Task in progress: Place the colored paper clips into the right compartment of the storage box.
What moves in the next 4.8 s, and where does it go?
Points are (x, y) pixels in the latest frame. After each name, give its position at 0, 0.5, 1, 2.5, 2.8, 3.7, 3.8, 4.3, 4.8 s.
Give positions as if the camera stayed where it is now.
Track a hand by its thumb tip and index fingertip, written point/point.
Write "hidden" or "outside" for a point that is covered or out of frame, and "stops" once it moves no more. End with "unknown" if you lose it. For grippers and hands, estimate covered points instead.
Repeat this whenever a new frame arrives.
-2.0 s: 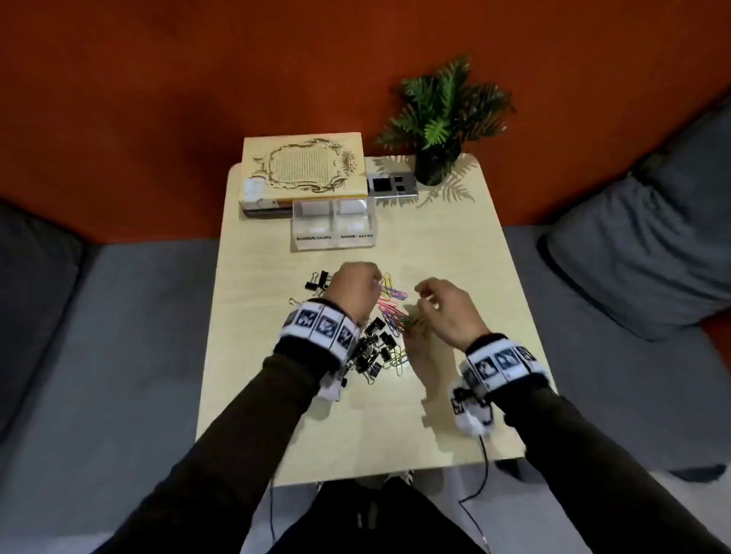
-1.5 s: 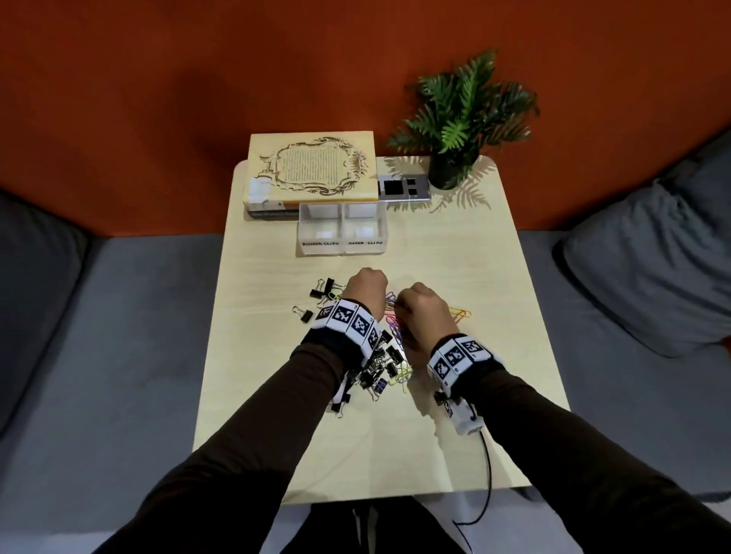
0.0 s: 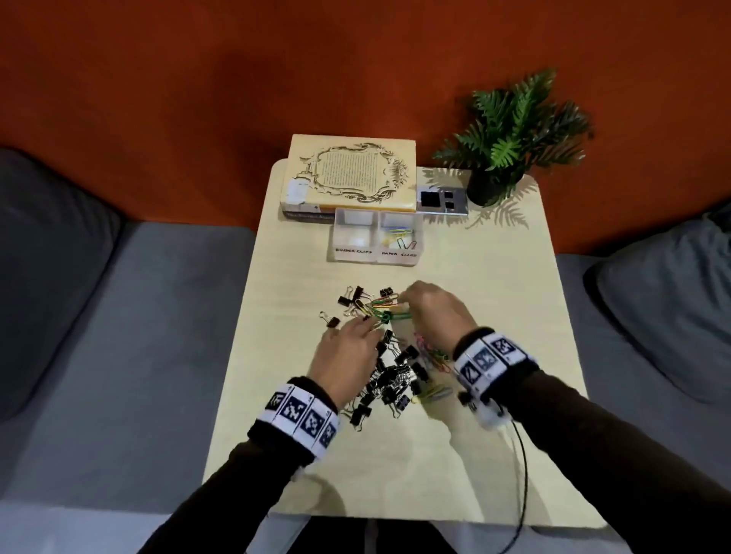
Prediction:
colored paper clips: (429, 352) (429, 352) (429, 352) (429, 352) (429, 352) (446, 346) (444, 346) (428, 338) (405, 235)
green and yellow paper clips: hidden hidden hidden hidden hidden (464, 353) (464, 352) (451, 342) (454, 349)
left hand: (375, 348)/(382, 327) (363, 307)/(392, 275) (320, 344)/(344, 314) (348, 327)/(370, 290) (351, 318)/(388, 273) (440, 365)/(443, 310) (437, 365)/(439, 313) (414, 336)/(412, 331) (394, 223)/(385, 223)
right hand: (415, 306)/(397, 299) (408, 339)/(378, 299) (433, 363)/(396, 326) (430, 326)/(411, 296) (433, 326)/(423, 298) (474, 358)/(466, 301) (472, 366)/(463, 307) (464, 355)/(458, 348) (465, 362)/(461, 356)

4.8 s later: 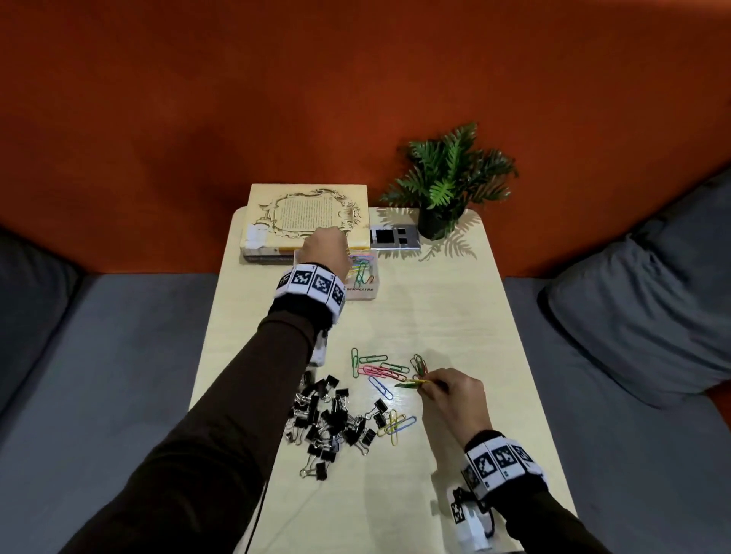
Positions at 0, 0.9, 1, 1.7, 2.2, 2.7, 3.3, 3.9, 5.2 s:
green and yellow paper clips: (416, 377) (354, 274) (354, 274) (354, 274) (354, 274) (354, 274) hidden hidden hidden
colored paper clips: (377, 370) (377, 370) (377, 370) (377, 370) (385, 376) (377, 375) (362, 269) (352, 275) hidden
colored paper clips: hidden hidden hidden hidden (403, 377) (402, 383) (406, 370) (363, 267) hidden
yellow and orange paper clips: hidden hidden hidden hidden hidden hidden hidden (407, 381) (395, 392)
left hand: (348, 260)/(340, 261) (341, 408)/(353, 394) (357, 445)/(373, 425) (349, 428)/(355, 400) (371, 393)/(382, 353) (364, 372)/(367, 364) (363, 268)/(352, 262) (343, 378)/(352, 369) (358, 372)/(369, 366)
right hand: (426, 389)/(422, 383) (377, 302)/(366, 297) (394, 368)/(378, 361) (376, 384)/(372, 352) (395, 417)/(404, 365) (409, 387)/(409, 383) (410, 370)/(411, 373) (383, 280)/(375, 267) (402, 394)/(403, 397)

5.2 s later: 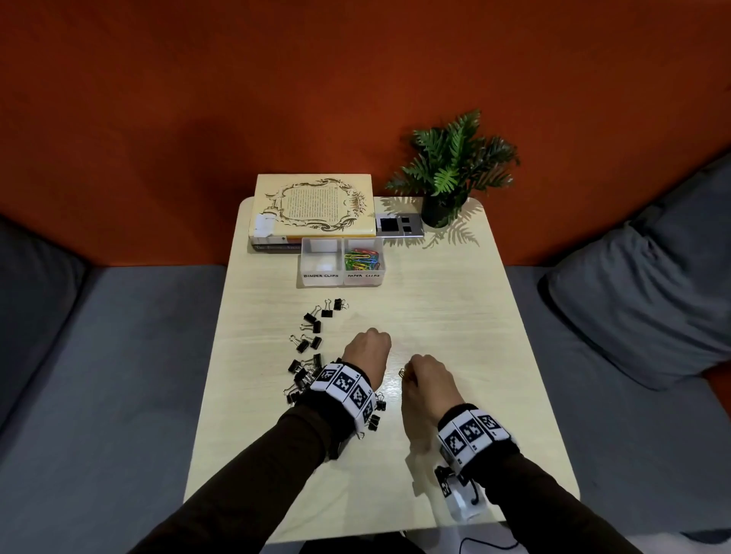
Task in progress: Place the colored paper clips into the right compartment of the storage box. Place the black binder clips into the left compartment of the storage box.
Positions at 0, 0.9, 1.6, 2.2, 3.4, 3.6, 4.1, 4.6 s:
yellow and orange paper clips: (403, 372) (409, 381) (354, 259) hidden hidden hidden hidden hidden
black binder clips: hidden hidden (339, 390) (348, 381) (308, 256) (308, 256) hidden hidden
black binder clips: hidden hidden (310, 378) (326, 384) (317, 373) (300, 287) (327, 257) (318, 262)
left hand: (367, 354)/(377, 349) (365, 250)/(368, 248) (299, 372)/(288, 343) (329, 398)/(324, 371) (314, 383)/(321, 377) (312, 300)/(315, 294) (323, 255)/(322, 236) (335, 392)/(327, 345)
right hand: (410, 375)/(411, 377) (420, 387)/(413, 388) (356, 245)/(357, 235) (351, 398)/(342, 372) (315, 262)/(322, 234) (339, 293)/(341, 276) (360, 368)/(363, 335) (353, 381)/(343, 352)

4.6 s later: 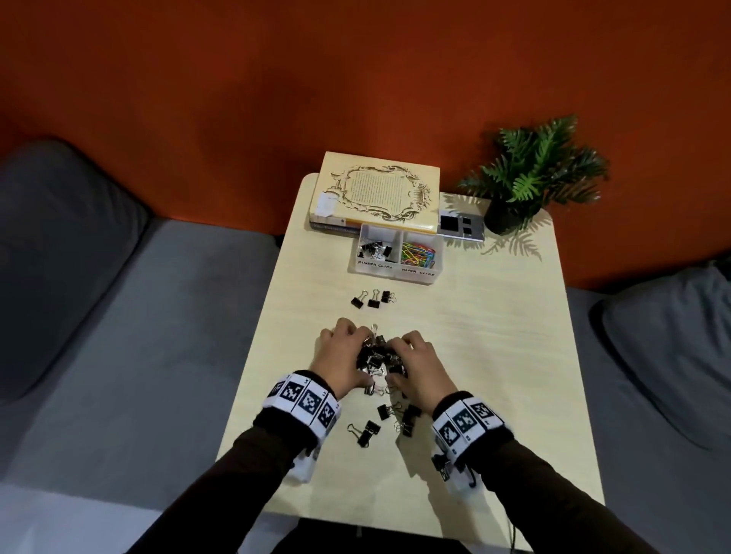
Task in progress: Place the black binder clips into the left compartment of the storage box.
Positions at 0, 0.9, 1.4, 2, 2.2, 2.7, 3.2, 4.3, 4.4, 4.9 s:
black binder clips: (391, 359) (384, 248) hidden hidden hidden hidden hidden hidden hidden hidden
black binder clips: (368, 355) (362, 343) (377, 243) (378, 250) hidden hidden hidden hidden hidden hidden
black binder clips: hidden hidden hidden (370, 308) (366, 349) (376, 343) (376, 270) hidden hidden hidden
black binder clips: hidden hidden hidden hidden (389, 344) (397, 344) (401, 365) hidden hidden hidden
black binder clips: hidden hidden hidden hidden hidden hidden hidden (367, 378) (369, 378) (377, 352)
black binder clips: hidden hidden hidden hidden hidden hidden hidden (400, 375) (401, 371) (393, 356)
left hand: (372, 383)/(369, 335) (372, 350)/(372, 340) (383, 246)/(378, 238) (357, 310)/(366, 307) (373, 374)/(365, 325) (370, 345)/(375, 338) (379, 278)/(378, 264) (380, 452)/(350, 357) (391, 454)/(360, 357) (365, 358)/(375, 349)
right hand: (391, 377)/(385, 345) (395, 246)/(387, 240) (408, 283)/(402, 274) (398, 326)/(385, 296) (385, 366)/(385, 320) (400, 350)/(386, 340) (402, 357)/(402, 364) (380, 343)/(378, 277) (411, 422)/(380, 330) (393, 367)/(388, 345)

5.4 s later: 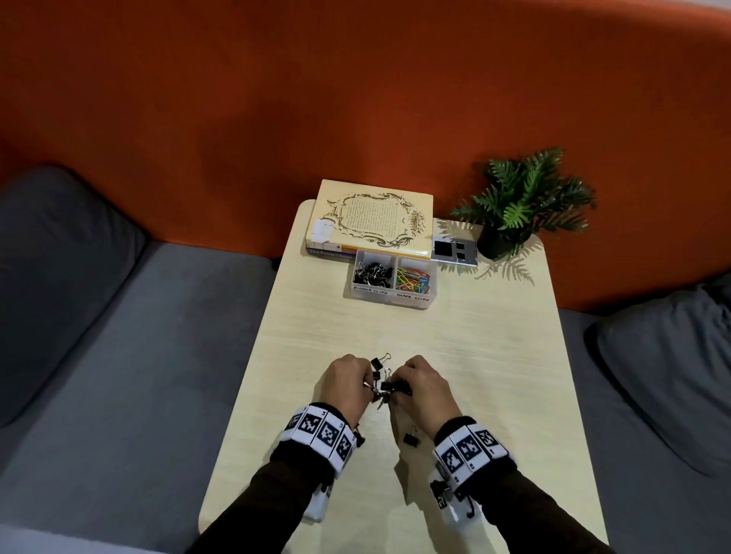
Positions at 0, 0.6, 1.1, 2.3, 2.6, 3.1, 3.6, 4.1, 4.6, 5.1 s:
black binder clips: (372, 383) (383, 318) (379, 270) hidden hidden hidden hidden hidden hidden hidden
black binder clips: (395, 387) (409, 384) (420, 345) hidden hidden hidden hidden hidden hidden hidden
black binder clips: hidden (379, 384) (379, 384) (377, 390) (377, 385) (381, 387) (385, 268) hidden hidden hidden
black binder clips: hidden hidden (401, 376) (397, 380) (396, 385) (398, 386) (417, 389) (392, 272) hidden hidden
pair of black binder clips: (363, 442) (363, 442) (363, 442) (363, 442) (363, 442) (363, 442) (363, 442) (363, 442) (363, 442) (372, 426)
left hand: (362, 387)/(371, 385) (385, 326)/(382, 320) (381, 271)/(381, 256) (379, 404)/(376, 367) (378, 397)/(381, 378) (367, 389)/(382, 387) (386, 267)/(389, 265) (373, 304)/(374, 298) (361, 445)/(347, 385) (366, 424)/(369, 424)
right hand: (398, 392)/(391, 384) (414, 389)/(402, 382) (415, 354)/(405, 348) (408, 390)/(389, 351) (391, 403)/(382, 369) (400, 392)/(397, 389) (411, 388)/(410, 394) (391, 276)/(387, 281) (400, 362)/(390, 345) (395, 399)/(393, 400)

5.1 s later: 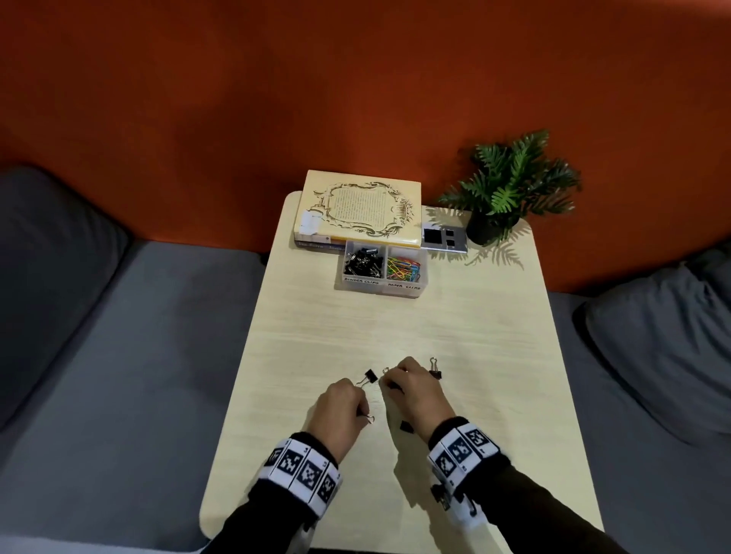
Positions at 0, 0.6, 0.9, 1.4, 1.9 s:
pair of black binder clips: (368, 416) (371, 335) (375, 253) hidden hidden
black binder clip: (389, 379) (404, 389) (407, 393) (362, 252) hidden
left hand: (363, 413)/(366, 413) (375, 341)/(378, 336) (373, 256)/(372, 255) (358, 349)/(363, 340) (373, 379)/(375, 371)
right hand: (391, 388)/(388, 389) (412, 392)/(401, 398) (413, 396)/(400, 404) (365, 251)/(352, 251) (408, 390)/(418, 386)

